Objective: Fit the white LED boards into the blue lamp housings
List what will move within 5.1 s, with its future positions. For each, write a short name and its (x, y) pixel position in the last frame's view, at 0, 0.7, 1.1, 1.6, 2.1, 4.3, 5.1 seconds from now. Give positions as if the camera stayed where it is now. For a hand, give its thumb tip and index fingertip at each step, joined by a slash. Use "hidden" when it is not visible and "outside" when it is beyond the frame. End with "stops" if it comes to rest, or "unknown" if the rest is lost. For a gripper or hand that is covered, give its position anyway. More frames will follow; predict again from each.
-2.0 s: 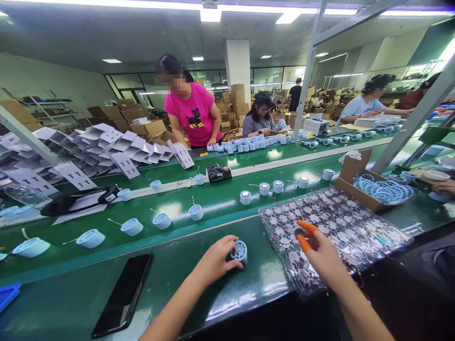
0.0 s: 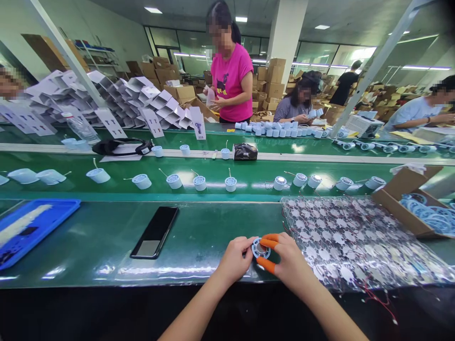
blue lamp housing: (259, 249) (263, 251) (263, 254) (263, 250) (268, 265) (283, 184) (283, 184)
blue lamp housing: (230, 184) (230, 184) (230, 184) (230, 184) (230, 184) (249, 254) (258, 246)
white LED board: (261, 247) (265, 248) (264, 252) (264, 247) (261, 271) (284, 181) (284, 181)
white LED board: hidden hidden hidden hidden hidden (284, 241) (261, 243)
left hand: (251, 248)/(263, 241) (259, 259)/(266, 243) (268, 260)/(265, 244) (270, 262)/(264, 243) (277, 274)/(280, 252) (248, 240)/(252, 236) (250, 240)/(256, 235)
right hand: (262, 254)/(259, 245) (266, 251)/(263, 246) (268, 248)/(260, 244) (271, 249)/(261, 244) (273, 280)/(289, 238) (278, 247)/(280, 233) (266, 248)/(261, 243)

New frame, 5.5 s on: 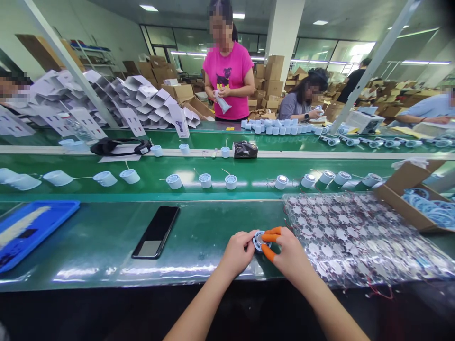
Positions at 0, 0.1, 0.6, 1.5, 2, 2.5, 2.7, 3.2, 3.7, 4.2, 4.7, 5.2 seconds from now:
blue lamp housing: (260, 242) (260, 241) (273, 243) (291, 256) (293, 217) (272, 177) (276, 179) stops
blue lamp housing: (231, 181) (231, 181) (231, 181) (231, 181) (231, 181) (235, 185) (237, 186) (249, 232) (256, 239) (260, 240) (259, 241) (257, 240)
white LED board: (262, 240) (261, 238) (273, 249) (297, 246) (296, 216) (271, 174) (277, 176) stops
white LED board: hidden hidden hidden hidden hidden (387, 232) (390, 242) (286, 236) (283, 240) (278, 255) (262, 241) (266, 236)
left hand: (252, 242)/(262, 234) (251, 243)/(261, 234) (268, 259)/(269, 235) (289, 260)/(278, 247) (286, 226)/(283, 209) (261, 184)/(259, 173) (253, 189)/(250, 180) (253, 223)/(258, 222) (251, 230)/(256, 231) (257, 244)/(268, 239) (251, 239)/(260, 234) (247, 244)/(253, 227)
right hand: (265, 244)/(260, 239) (265, 244)/(260, 240) (271, 252)/(279, 227) (341, 241)/(337, 235) (341, 236)/(340, 233) (370, 232)/(371, 224) (360, 243)/(364, 232) (275, 240)/(280, 232) (276, 244)/(280, 235) (271, 261)/(271, 244) (266, 246)/(261, 237) (262, 249)/(259, 241)

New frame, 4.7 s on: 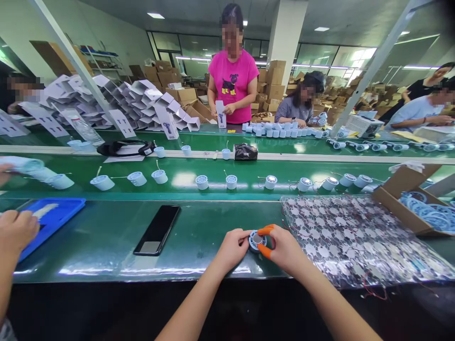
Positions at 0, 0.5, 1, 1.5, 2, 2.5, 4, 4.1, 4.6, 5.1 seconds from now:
blue lamp housing: (257, 242) (262, 232) (273, 234) (300, 221) (263, 180) stops
blue lamp housing: (231, 182) (231, 182) (231, 182) (231, 182) (246, 197) (260, 212) (263, 241) stops
white LED board: (257, 239) (266, 230) (273, 233) (305, 215) (264, 177) stops
white LED board: hidden hidden hidden (353, 250) (352, 232) (317, 233) (270, 237) (271, 237) (273, 241) (267, 238)
left hand: (248, 238)/(257, 234) (244, 243)/(250, 227) (263, 251)/(267, 234) (284, 235)/(281, 217) (257, 185)/(255, 176) (254, 218)/(250, 217) (246, 242)/(249, 247) (248, 240)/(250, 243) (259, 239)/(266, 239) (257, 242)/(266, 233)
right hand: (262, 245)/(257, 237) (258, 248)/(255, 240) (368, 262)/(351, 252) (351, 255)/(340, 245) (355, 235)/(349, 227) (313, 238)/(310, 227) (266, 242)/(270, 237) (268, 243)/(273, 234) (277, 251)/(273, 241) (272, 246)/(267, 240)

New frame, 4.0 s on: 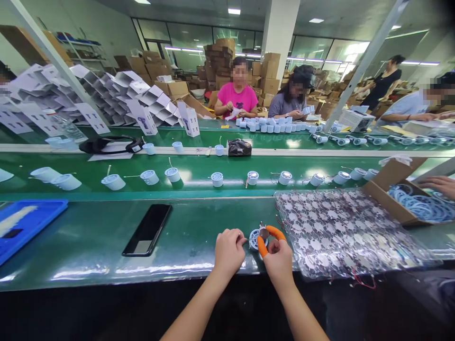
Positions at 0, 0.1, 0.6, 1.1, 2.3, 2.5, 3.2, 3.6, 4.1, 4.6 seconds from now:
blue lamp housing: (256, 240) (256, 240) (259, 238) (259, 238) (255, 243) (256, 245) (292, 263) (236, 177) (231, 176) (231, 176)
blue lamp housing: (217, 178) (217, 178) (217, 178) (217, 178) (217, 178) (217, 178) (217, 178) (217, 178) (236, 191) (255, 204)
white LED board: (264, 234) (264, 234) (261, 244) (259, 234) (252, 245) (254, 247) (340, 279) (228, 174) (229, 173) (231, 172)
left hand: (240, 240)/(243, 244) (242, 237)/(244, 240) (253, 237)/(260, 236) (251, 239)/(260, 230) (260, 254)/(261, 246) (261, 254)/(261, 244) (280, 275)/(278, 246) (226, 182)/(222, 172) (245, 171)/(243, 163) (245, 206)/(243, 200)
right hand: (260, 239)/(264, 234) (262, 240)/(267, 231) (270, 247)/(266, 238) (265, 242)/(261, 237) (261, 242)/(257, 238) (264, 242)/(257, 238) (268, 274)/(289, 239) (325, 253)/(322, 241) (330, 214)/(331, 212) (340, 214)/(340, 210)

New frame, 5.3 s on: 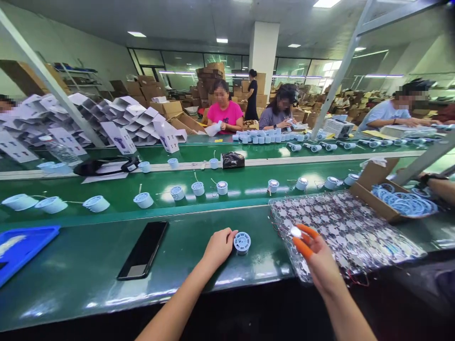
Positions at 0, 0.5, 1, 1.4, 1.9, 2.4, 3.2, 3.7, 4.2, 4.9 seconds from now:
blue lamp housing: (242, 243) (250, 246) (248, 243) (250, 243) (248, 243) (246, 247) (259, 252) (270, 233) (266, 185) (267, 185)
blue lamp housing: (198, 189) (198, 189) (198, 189) (198, 189) (198, 189) (198, 189) (198, 189) (198, 189) (198, 189) (246, 217)
white LED board: (296, 232) (255, 248) (248, 241) (246, 240) (247, 240) (244, 244) (256, 256) (275, 226) (267, 182) (268, 182)
white LED board: hidden hidden hidden hidden hidden hidden hidden (358, 256) (324, 242) (298, 252)
left hand: (236, 231)/(233, 244) (246, 249)/(255, 236) (239, 242)/(244, 237) (238, 247)/(249, 238) (239, 250)/(249, 240) (252, 255)/(250, 244) (260, 265)/(260, 245) (279, 240)/(271, 225) (271, 187)/(265, 182) (245, 217)/(242, 205)
right hand: (295, 238)/(299, 226) (257, 258)/(258, 240) (252, 246)/(251, 236) (252, 247)/(247, 237) (249, 247)/(247, 243) (250, 245)/(244, 241) (338, 261)/(337, 249) (353, 258)/(351, 255) (331, 249)/(327, 239) (293, 255)/(298, 245)

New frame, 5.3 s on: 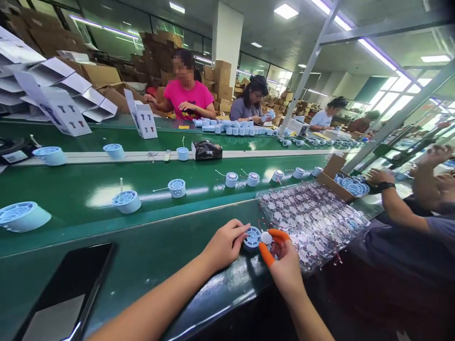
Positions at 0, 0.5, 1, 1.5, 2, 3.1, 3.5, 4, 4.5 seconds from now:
blue lamp housing: (252, 239) (249, 241) (249, 239) (251, 238) (250, 239) (249, 232) (242, 198) (238, 176) (238, 176)
blue lamp housing: (177, 188) (177, 188) (177, 188) (177, 188) (177, 188) (177, 188) (177, 188) (219, 179) (257, 205)
white LED board: (266, 237) (262, 233) (253, 237) (252, 237) (253, 236) (251, 224) (241, 196) (238, 173) (238, 173)
white LED board: hidden hidden hidden hidden hidden (315, 190) (271, 189) (276, 204) (281, 208)
left hand: (244, 234)/(253, 227) (239, 233)/(249, 223) (242, 231)/(248, 230) (242, 240)/(254, 234) (250, 248)/(251, 234) (255, 240)/(250, 227) (244, 208)/(240, 196) (217, 184)/(215, 175) (243, 223)/(248, 230)
right hand: (262, 244)/(269, 234) (259, 239)/(263, 226) (257, 244)/(256, 237) (255, 243)/(253, 239) (267, 240)/(263, 227) (316, 192)/(314, 188) (276, 189)/(270, 186) (281, 204)/(274, 203) (278, 209)/(275, 202)

